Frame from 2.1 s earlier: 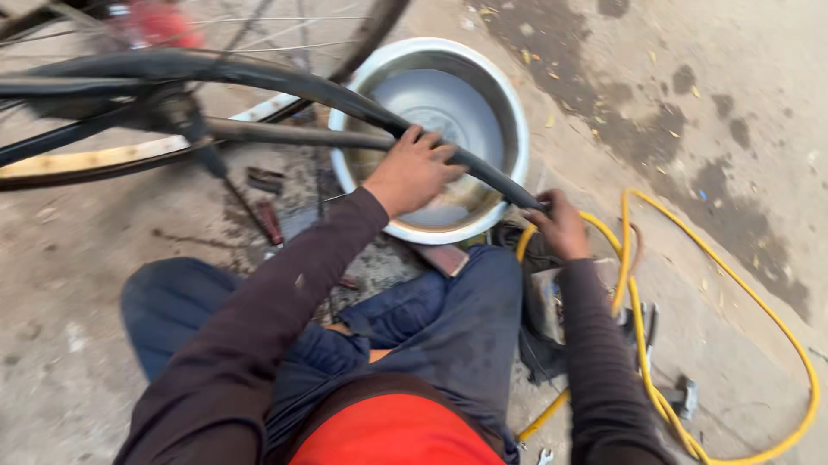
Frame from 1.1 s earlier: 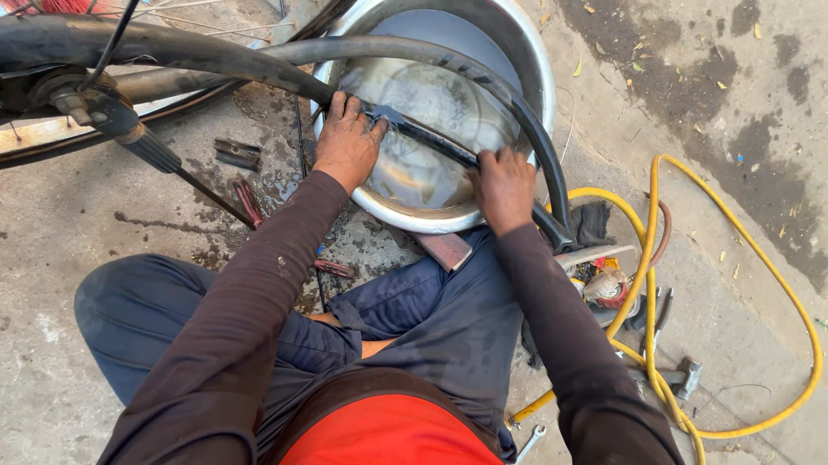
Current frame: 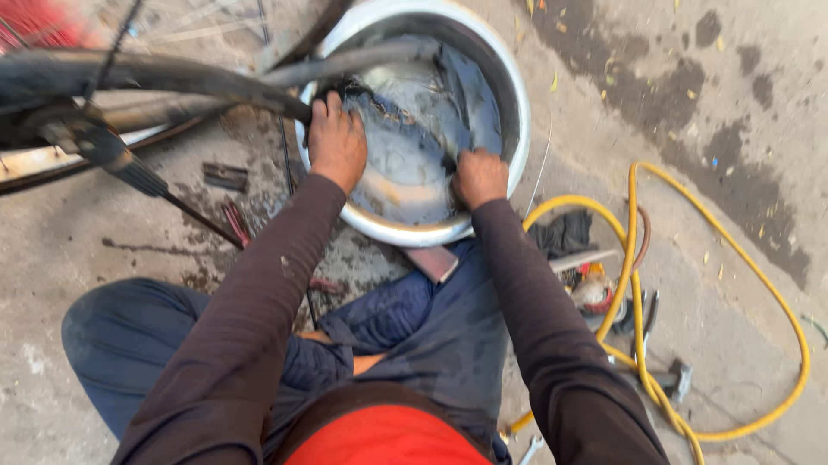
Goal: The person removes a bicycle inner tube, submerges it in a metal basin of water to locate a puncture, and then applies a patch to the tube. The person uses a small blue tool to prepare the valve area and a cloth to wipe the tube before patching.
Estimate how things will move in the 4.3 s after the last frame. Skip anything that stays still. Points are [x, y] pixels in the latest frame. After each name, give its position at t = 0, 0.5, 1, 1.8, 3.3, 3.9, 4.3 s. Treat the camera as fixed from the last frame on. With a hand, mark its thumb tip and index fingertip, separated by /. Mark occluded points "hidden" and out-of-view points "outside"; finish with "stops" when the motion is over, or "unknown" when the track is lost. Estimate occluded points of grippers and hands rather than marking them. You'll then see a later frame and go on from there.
black bicycle inner tube: [401, 119] [402, 132] [393, 116] [384, 98] [297, 128] [322, 78] [374, 147]
left hand: [352, 133]/[347, 106] [355, 152]/[355, 131] [356, 147]/[362, 121] [352, 141]/[351, 124] outside outside outside
right hand: [454, 166]/[459, 158] [494, 203]/[514, 184] [495, 197]/[507, 155] [457, 130]/[473, 131] [350, 130]/[360, 107] [424, 137]/[429, 124] [496, 136]/[501, 133]

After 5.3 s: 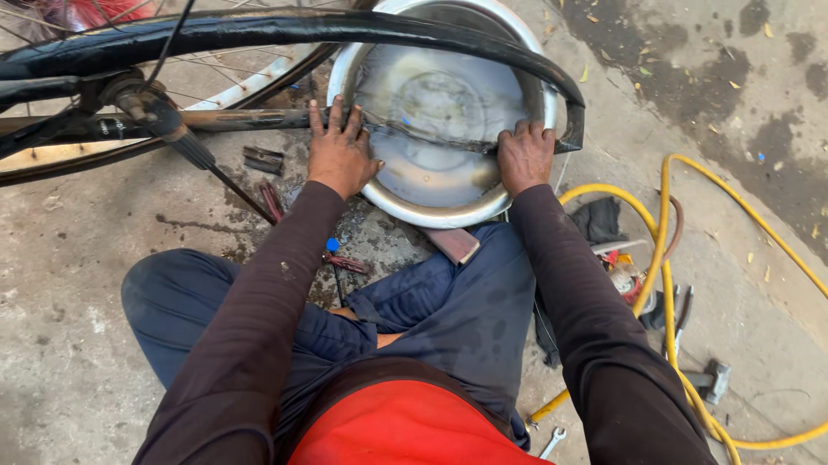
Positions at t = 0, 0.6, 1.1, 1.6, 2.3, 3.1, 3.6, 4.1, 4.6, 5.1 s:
black bicycle inner tube: [427, 137] [418, 134] [320, 124] [342, 134] [448, 142] [428, 145] [351, 143] [314, 140] [400, 139] [456, 149]
left hand: [380, 162]/[365, 129] [382, 169]/[365, 135] [39, 103]/outside outside [393, 171]/[390, 137] [394, 177]/[391, 148] [41, 112]/outside outside [278, 147]/[264, 124] [398, 137]/[392, 138]
right hand: [506, 142]/[507, 139] [512, 148]/[515, 143] [454, 155]/[461, 125] [490, 133]/[492, 127] [526, 142]/[519, 125] [504, 152]/[503, 145] [428, 154]/[432, 125] [449, 136]/[450, 129] [569, 146]/[574, 140] [627, 176]/[635, 147]

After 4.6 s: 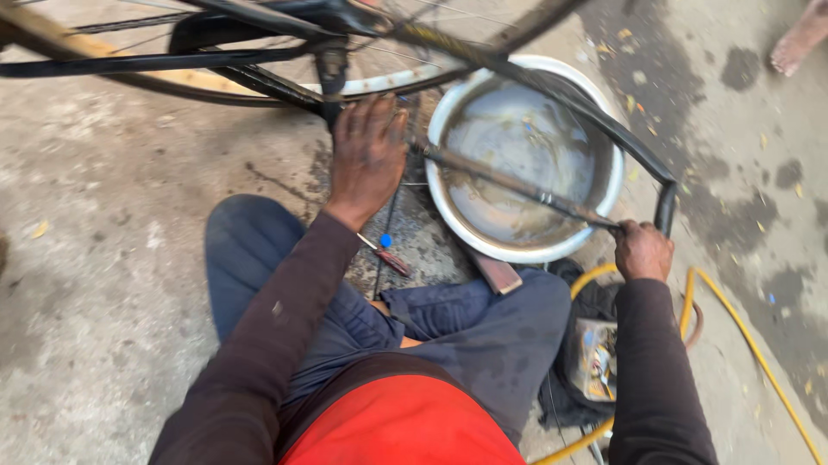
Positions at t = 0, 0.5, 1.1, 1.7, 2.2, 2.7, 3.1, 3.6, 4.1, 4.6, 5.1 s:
black bicycle inner tube: [479, 172] [517, 197] [505, 195] [483, 193] [484, 192] [495, 190] [497, 186] [511, 189] [548, 185] [481, 205] [501, 199]
yellow air hose with brass nozzle: [686, 316] [686, 316] [686, 316] [686, 316] [686, 316] [686, 316] [686, 316] [686, 316] [686, 316] [686, 316] [690, 383]
left hand: [385, 143]/[382, 120] [473, 171]/[466, 171] [459, 170]/[455, 176] [466, 193]/[459, 182] [458, 181]/[458, 183] [471, 191]/[473, 182] [468, 191]/[477, 180] [480, 192]/[491, 174] [524, 174]/[528, 155] [463, 153]/[463, 155] [488, 150]/[496, 139]
right hand: [616, 226]/[621, 224] [661, 269]/[674, 246] [573, 222]/[574, 216] [494, 209]/[499, 195] [472, 217]/[468, 191] [483, 210]/[491, 199] [490, 195]/[492, 189] [504, 183]/[508, 187] [550, 219]/[562, 208] [551, 452]/[538, 448] [659, 447]/[652, 420]

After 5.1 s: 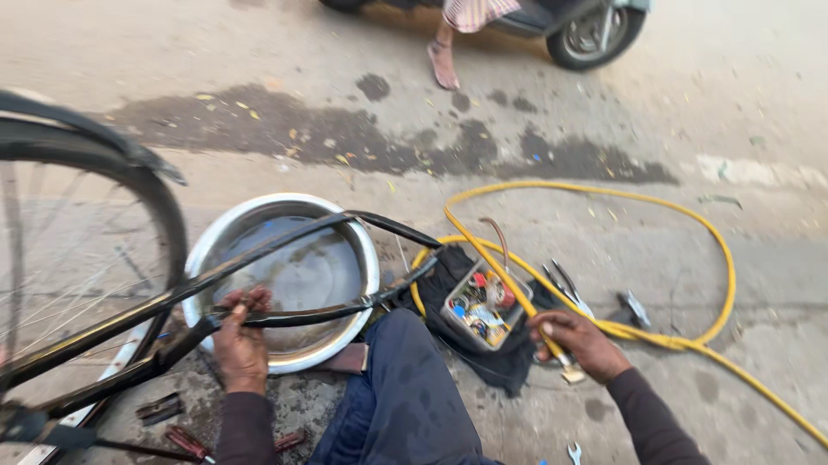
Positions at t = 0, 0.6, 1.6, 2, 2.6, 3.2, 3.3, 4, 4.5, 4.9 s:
black bicycle inner tube: [291, 318] [219, 314] [216, 345] [220, 344] [222, 341] [230, 346] [229, 347] [227, 344] [263, 336] [215, 370]
yellow air hose with brass nozzle: [505, 278] [363, 240] [371, 251] [383, 252] [385, 253] [389, 249] [389, 250] [389, 252] [451, 264] [420, 286]
left hand: [241, 306]/[238, 294] [246, 296]/[267, 283] [242, 322]/[246, 323] [247, 322]/[251, 322] [249, 321]/[257, 321] [258, 328]/[268, 333] [258, 328]/[268, 333] [253, 322]/[260, 321] [209, 341]/[251, 319] [159, 375]/[227, 350]
right hand: [543, 329]/[531, 315] [296, 327]/[253, 322] [257, 320]/[242, 294] [255, 315]/[247, 287] [258, 315]/[251, 287] [269, 325]/[265, 300] [268, 326]/[265, 300] [270, 316]/[263, 287] [396, 389]/[394, 360] [390, 414]/[394, 394]

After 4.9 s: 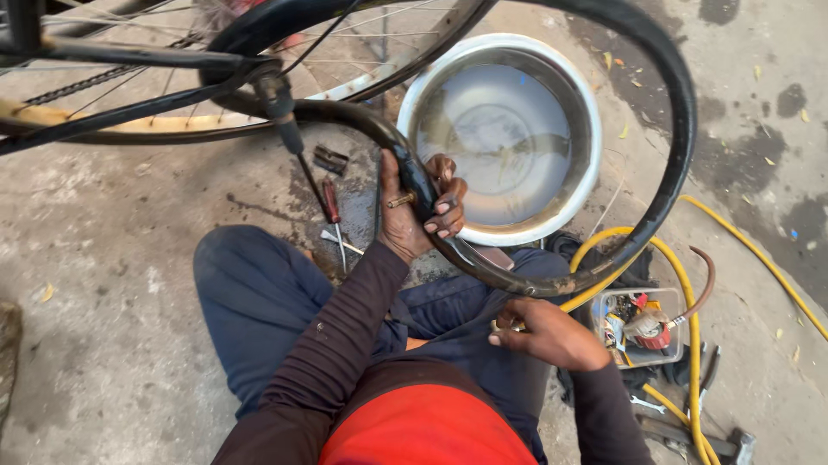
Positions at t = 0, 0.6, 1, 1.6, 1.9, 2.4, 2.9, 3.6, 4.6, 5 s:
black bicycle inner tube: [420, 187] [435, 197] [351, 250] [323, 291] [305, 283] [310, 299] [401, 312] [312, 285] [320, 282] [310, 297]
flat rectangular sanding block: [494, 258] [494, 258] [494, 258] [494, 258] [494, 258] [494, 258] [494, 258] hidden [510, 346] [529, 359]
left hand: [381, 151]/[442, 180] [392, 169]/[462, 188] [359, 299]/[358, 250] [330, 338]/[337, 288] [309, 338]/[319, 293] [313, 346]/[314, 312] [248, 299]/[267, 305] [316, 323]/[314, 304] [316, 325]/[328, 286] [314, 341]/[325, 300]
right hand: [494, 339]/[505, 325] [447, 298]/[458, 282] [401, 338]/[397, 297] [272, 163]/[250, 106] [381, 169]/[380, 141] [516, 299]/[512, 289] [722, 453]/[714, 446] [472, 248]/[479, 249] [514, 380]/[551, 342] [510, 354]/[518, 298]

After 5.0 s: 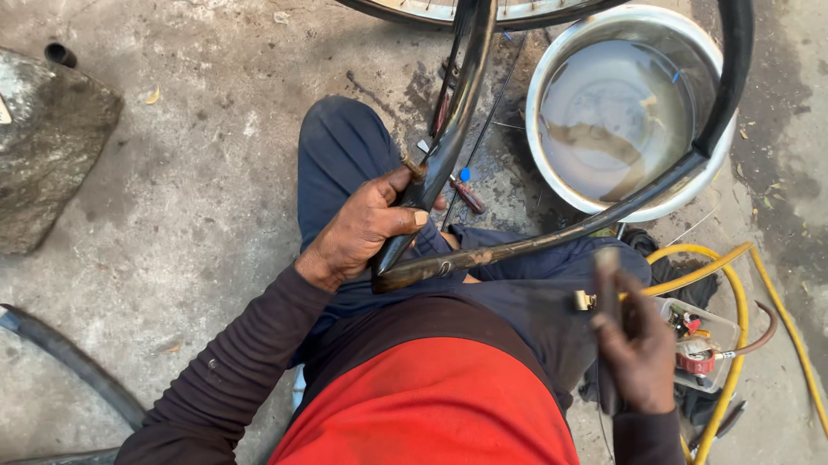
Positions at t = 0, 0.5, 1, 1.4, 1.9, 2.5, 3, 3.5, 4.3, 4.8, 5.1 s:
black bicycle inner tube: [433, 174] [455, 170] [471, 162] [466, 168] [441, 181] [483, 174] [498, 156] [453, 181] [445, 185] [466, 186] [442, 196]
flat rectangular sanding block: [607, 323] [486, 143] [557, 89] [573, 94] [487, 238] [559, 104] [581, 153] [570, 176] [482, 244] [500, 160] [469, 235]
left hand: [422, 217]/[442, 186] [449, 215]/[472, 183] [452, 205]/[476, 180] [451, 210]/[475, 187] [430, 222]/[446, 191] [474, 205]/[491, 193] [474, 197]/[494, 182] [433, 228]/[459, 191] [439, 223]/[463, 187] [448, 228]/[476, 192] [444, 228]/[468, 188]
right hand: [589, 312]/[610, 265] [497, 93]/[511, 49] [550, 30]/outside [563, 79]/[583, 47] [490, 226]/[499, 180] [562, 60]/[588, 26] [569, 109]/[589, 64] [575, 154]/[589, 126] [494, 165]/[501, 124] [488, 119]/[501, 75] [469, 164]/[474, 116]

